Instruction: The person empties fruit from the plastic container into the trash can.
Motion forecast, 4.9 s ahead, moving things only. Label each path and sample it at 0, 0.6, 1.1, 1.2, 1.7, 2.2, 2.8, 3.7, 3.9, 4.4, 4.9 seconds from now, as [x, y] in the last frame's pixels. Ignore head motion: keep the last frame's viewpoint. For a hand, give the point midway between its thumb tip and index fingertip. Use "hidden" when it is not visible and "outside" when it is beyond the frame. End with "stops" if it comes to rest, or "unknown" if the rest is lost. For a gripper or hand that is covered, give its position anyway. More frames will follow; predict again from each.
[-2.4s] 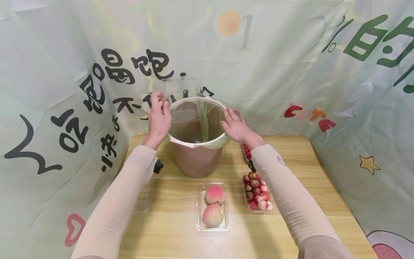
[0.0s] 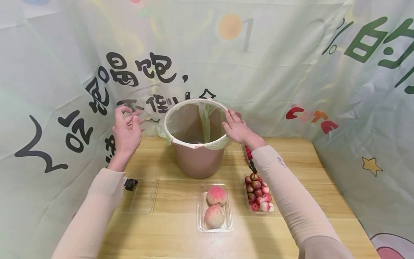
clear plastic container: [149, 112] [139, 119] [141, 135] [145, 139] [152, 159] [159, 178] [169, 192] [171, 203] stops
left hand: [135, 113] [124, 123] [131, 132] [132, 135] [138, 155] [146, 171] [160, 188] [162, 193] [161, 193] [160, 193] [171, 189]

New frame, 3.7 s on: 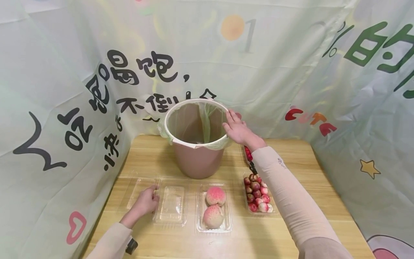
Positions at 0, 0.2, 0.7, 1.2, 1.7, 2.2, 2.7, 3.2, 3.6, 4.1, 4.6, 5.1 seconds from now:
clear plastic container: [213, 208] [213, 208] [213, 208] [213, 208] [213, 208] [213, 208] [213, 208] [213, 208] [214, 207] [212, 209] [211, 204] [211, 192]
pink peach: [215, 196] [215, 196] [215, 196] [215, 196] [215, 196] [215, 196] [215, 196] [215, 196] [216, 196] [215, 198] [213, 191] [211, 180]
pale pink-yellow peach: [213, 217] [213, 217] [213, 217] [213, 217] [213, 217] [213, 217] [213, 217] [213, 217] [214, 216] [212, 218] [211, 212] [209, 202]
left hand: [161, 193] [160, 193] [159, 193] [170, 189] [194, 198] [198, 199] [201, 198] [201, 200] [202, 202] [201, 203] [199, 198] [197, 187]

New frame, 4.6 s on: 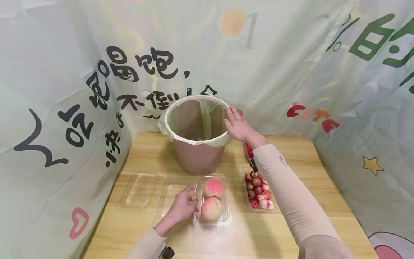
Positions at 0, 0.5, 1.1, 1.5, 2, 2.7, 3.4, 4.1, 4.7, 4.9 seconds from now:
clear plastic container: [212, 201] [212, 189] [207, 179] [205, 175] [202, 165] [199, 137] [200, 116] [195, 113] [193, 111] [193, 110]
pink peach: [213, 189] [212, 178] [207, 168] [207, 163] [202, 153] [197, 125] [195, 103] [195, 103] [195, 100] [194, 100]
pale pink-yellow peach: [212, 209] [210, 199] [204, 192] [203, 188] [198, 178] [196, 149] [197, 124] [193, 123] [191, 120] [191, 119]
left hand: [200, 195] [198, 184] [192, 174] [189, 168] [187, 160] [184, 134] [183, 112] [180, 111] [178, 108] [178, 107]

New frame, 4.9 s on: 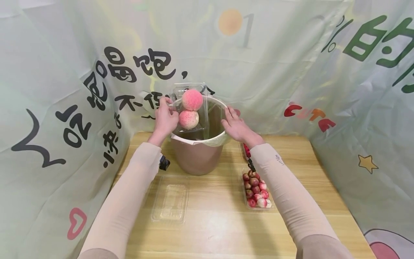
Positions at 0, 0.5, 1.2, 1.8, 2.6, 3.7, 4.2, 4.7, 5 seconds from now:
clear plastic container: [190, 110] [190, 108] [189, 106] [187, 105] [183, 100] [185, 104] [187, 109] [196, 128] [200, 142]
pink peach: [192, 100] [191, 99] [191, 99] [190, 100] [201, 138] stops
left hand: [175, 107] [174, 106] [174, 105] [172, 104] [168, 102] [170, 105] [170, 113] [179, 128] [185, 139]

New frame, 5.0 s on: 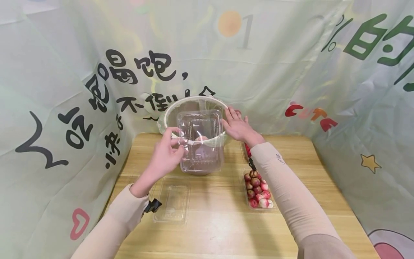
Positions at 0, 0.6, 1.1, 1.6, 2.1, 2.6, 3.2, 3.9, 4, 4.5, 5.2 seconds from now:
clear plastic container: [201, 142] [209, 162] [210, 177] [208, 185] [209, 191] [210, 195] [211, 200] stops
left hand: [185, 140] [194, 158] [194, 172] [195, 181] [197, 187] [199, 192] stops

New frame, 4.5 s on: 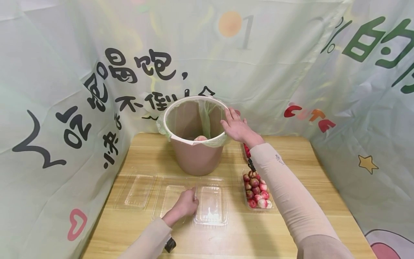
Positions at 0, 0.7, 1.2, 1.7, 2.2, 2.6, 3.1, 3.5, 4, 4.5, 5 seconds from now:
clear container of red berries: [247, 151] [247, 151] [247, 151] [247, 151] [247, 151] [247, 151] [251, 147] [251, 146] [251, 147] [250, 145] [253, 140]
left hand: [199, 194] [198, 192] [167, 158] [162, 112] [175, 111] [175, 111] unknown

